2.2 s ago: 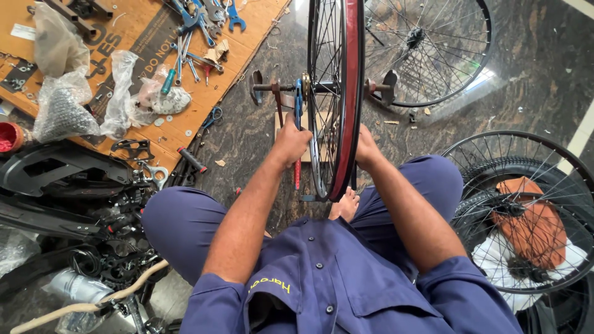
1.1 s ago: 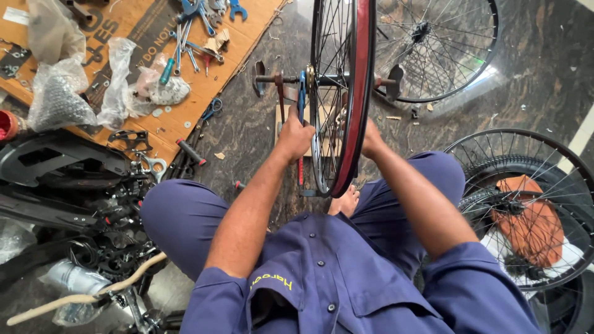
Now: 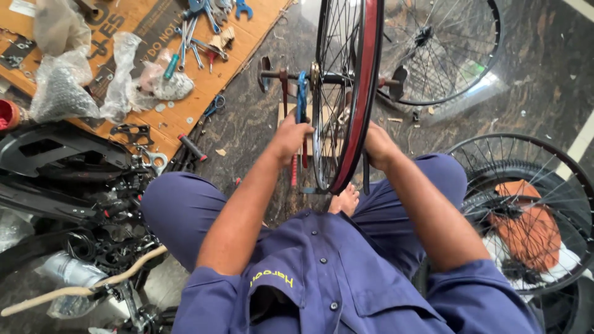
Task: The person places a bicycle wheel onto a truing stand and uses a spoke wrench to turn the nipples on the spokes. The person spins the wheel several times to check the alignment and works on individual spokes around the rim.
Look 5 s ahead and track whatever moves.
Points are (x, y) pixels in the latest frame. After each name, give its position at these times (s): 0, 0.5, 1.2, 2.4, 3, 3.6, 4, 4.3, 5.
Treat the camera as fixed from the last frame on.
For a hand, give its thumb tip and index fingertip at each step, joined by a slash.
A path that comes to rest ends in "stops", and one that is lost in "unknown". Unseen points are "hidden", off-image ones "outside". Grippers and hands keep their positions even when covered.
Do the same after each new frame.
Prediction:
bicycle wheel with red rim tape: (345, 80) (345, 80) (345, 80) (302, 106) (300, 127) stops
blue pipe wrench with red handle: (301, 113) (423, 186) (531, 219) hidden hidden (390, 242) hidden hidden hidden
yellow-headed wrench with dark handle: (366, 139) (484, 162) (551, 225) hidden hidden (402, 246) hidden hidden hidden
left hand: (310, 126)/(308, 111) (410, 212)/(415, 146) (307, 194)/(301, 178) (308, 186)/(298, 175) (270, 179)/(263, 181) (277, 189)/(274, 192) (284, 201)/(274, 202) (282, 200)/(273, 199) (281, 196)/(275, 195)
right hand: (356, 124)/(347, 124) (428, 201)/(446, 153) (526, 212)/(546, 212) (318, 199)/(325, 189) (347, 235)/(354, 226) (364, 219)/(371, 210) (334, 200)/(338, 190) (319, 200)/(322, 191) (362, 227)/(367, 222)

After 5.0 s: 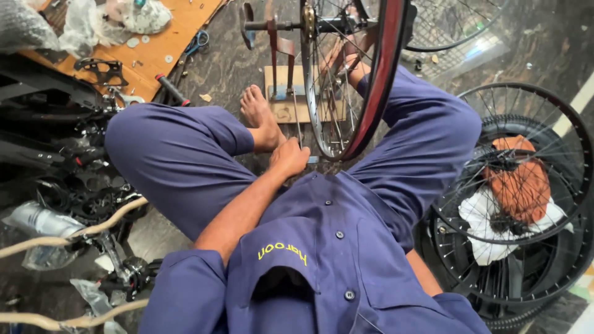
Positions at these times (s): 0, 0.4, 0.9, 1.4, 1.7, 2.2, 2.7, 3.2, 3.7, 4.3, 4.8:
bicycle wheel with red rim tape: (353, 56) (353, 56) (368, 73) (343, 80) (322, 78) (322, 70) (322, 73) (333, 78) (311, 76) stops
round silver spoke wrench: hidden hidden (366, 135) (316, 151) (321, 144) (325, 143) (324, 146) (313, 144) (301, 143) (295, 149) (297, 159)
left hand: (305, 148)/(296, 147) (301, 146)/(285, 145) (334, 116)/(312, 92) (311, 122)/(308, 116) (296, 123)/(297, 119) (296, 121)/(299, 122) (294, 122)/(298, 119) (299, 125)/(299, 122) (298, 133)/(296, 126) (298, 150)/(298, 144) (306, 149)/(292, 143)
right hand: (382, 183)/(388, 178) (439, 175)/(447, 172) (361, 134)/(366, 126) (313, 147)/(317, 140) (322, 140)/(317, 134) (322, 144)/(316, 136) (321, 146)/(315, 138) (316, 140)/(312, 136) (305, 141)/(304, 135) (308, 170)/(309, 156) (304, 169)/(305, 159)

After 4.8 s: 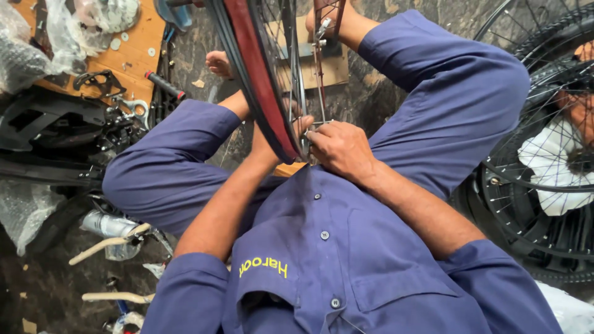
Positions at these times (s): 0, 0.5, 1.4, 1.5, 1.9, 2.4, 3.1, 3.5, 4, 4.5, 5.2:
bicycle wheel with red rim tape: (262, 60) (262, 52) (257, 59) (257, 58) (255, 52) (263, 42) (257, 43) (254, 43) (257, 52) (258, 50) (273, 37)
round silver spoke wrench: (304, 135) (302, 134) (297, 131) (299, 127) (300, 141) (305, 135) hidden hidden (300, 123) (302, 130) (309, 119)
left hand: (312, 121)/(297, 116) (285, 150)/(304, 131) (300, 136)/(299, 121) (302, 136)/(304, 118) (294, 146)/(307, 128) (321, 128)/(305, 123) (316, 133)/(300, 122) (300, 142)/(304, 136) (304, 128)/(302, 115) (301, 137)/(302, 127) (305, 150)/(310, 141)
right hand: (314, 147)/(311, 136) (307, 168)/(312, 153) (316, 156)/(314, 143) (317, 157)/(315, 144) (316, 166)/(318, 151) (316, 161)/(319, 147) (314, 163)/(315, 151) (313, 165)/(315, 151) (313, 158)/(319, 150) (315, 162)/(321, 153) (326, 163)/(323, 149)

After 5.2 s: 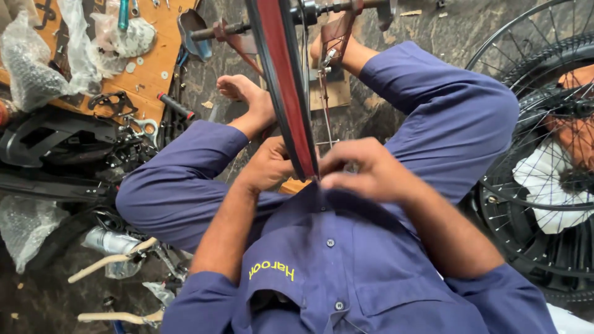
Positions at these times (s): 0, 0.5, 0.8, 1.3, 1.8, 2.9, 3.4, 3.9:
bicycle wheel with red rim tape: (283, 65) (290, 66) (282, 69) (279, 77) (276, 83) (278, 73) (297, 70) (297, 76)
round silver spoke wrench: (313, 139) (317, 132) (320, 129) (330, 130) (318, 141) hidden hidden (328, 119)
left hand: (309, 166)/(313, 158) (275, 109)/(285, 107) (282, 99)/(273, 78) (300, 121)/(295, 110) (304, 123)/(304, 116) (305, 155)/(312, 146) (323, 142)/(306, 124) (297, 110)/(302, 92)
right hand: (329, 178)/(326, 166) (308, 149)/(304, 136) (317, 126)/(316, 121) (333, 132)/(330, 118) (319, 144)/(316, 130) (322, 173)/(320, 160) (333, 158)/(330, 150) (328, 121)/(324, 110)

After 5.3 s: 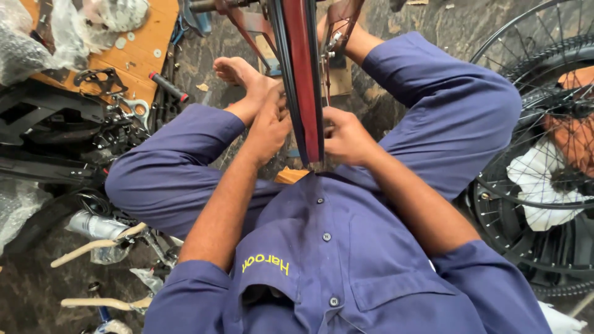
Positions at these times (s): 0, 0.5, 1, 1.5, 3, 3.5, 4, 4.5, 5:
bicycle wheel with red rim tape: (299, 60) (306, 61) (317, 60) (303, 62) (315, 55) (311, 60) (321, 61) (367, 61) (347, 72)
left hand: (300, 111)/(294, 82) (300, 108)/(294, 85) (300, 98)/(295, 86) (299, 99)/(296, 78) (303, 102)/(310, 94) (283, 101)/(284, 91) (307, 165)/(302, 148) (312, 164)/(307, 147) (306, 158)/(301, 122)
right hand: (308, 135)/(305, 118) (299, 147)/(304, 132) (324, 143)/(309, 124) (313, 118)/(305, 111) (323, 145)/(306, 128) (312, 139)/(302, 135) (349, 103)/(350, 96) (362, 113)/(364, 106) (370, 103)/(359, 101)

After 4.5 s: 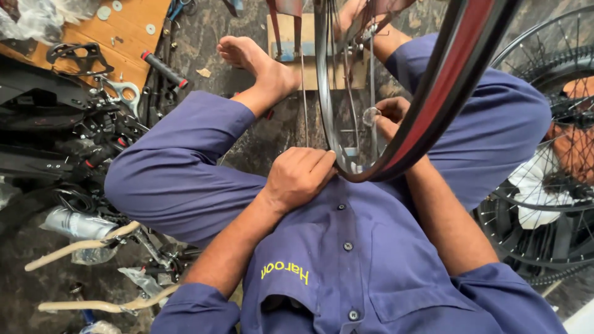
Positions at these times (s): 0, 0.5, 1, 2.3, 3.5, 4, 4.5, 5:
bicycle wheel with red rim tape: (404, 70) (392, 83) (371, 65) (305, 84) (399, 69) (410, 35) (418, 33) (421, 37)
round silver spoke wrench: (371, 117) hidden hidden (356, 129) (367, 120) (361, 127) (367, 123) (358, 131)
left hand: (335, 172)/(332, 156) (343, 172)/(336, 132) (341, 199)/(364, 139) (340, 174)/(338, 166) (326, 124)/(322, 114) (352, 105)/(354, 95) (361, 125)/(361, 110) (361, 114)/(359, 110)
right hand: (375, 117)/(378, 110) (385, 108)/(372, 104) (374, 116)/(373, 114) (356, 128)/(352, 136) (372, 127)/(373, 108) (366, 133)/(361, 116) (366, 132)/(366, 117) (370, 129)/(378, 121)

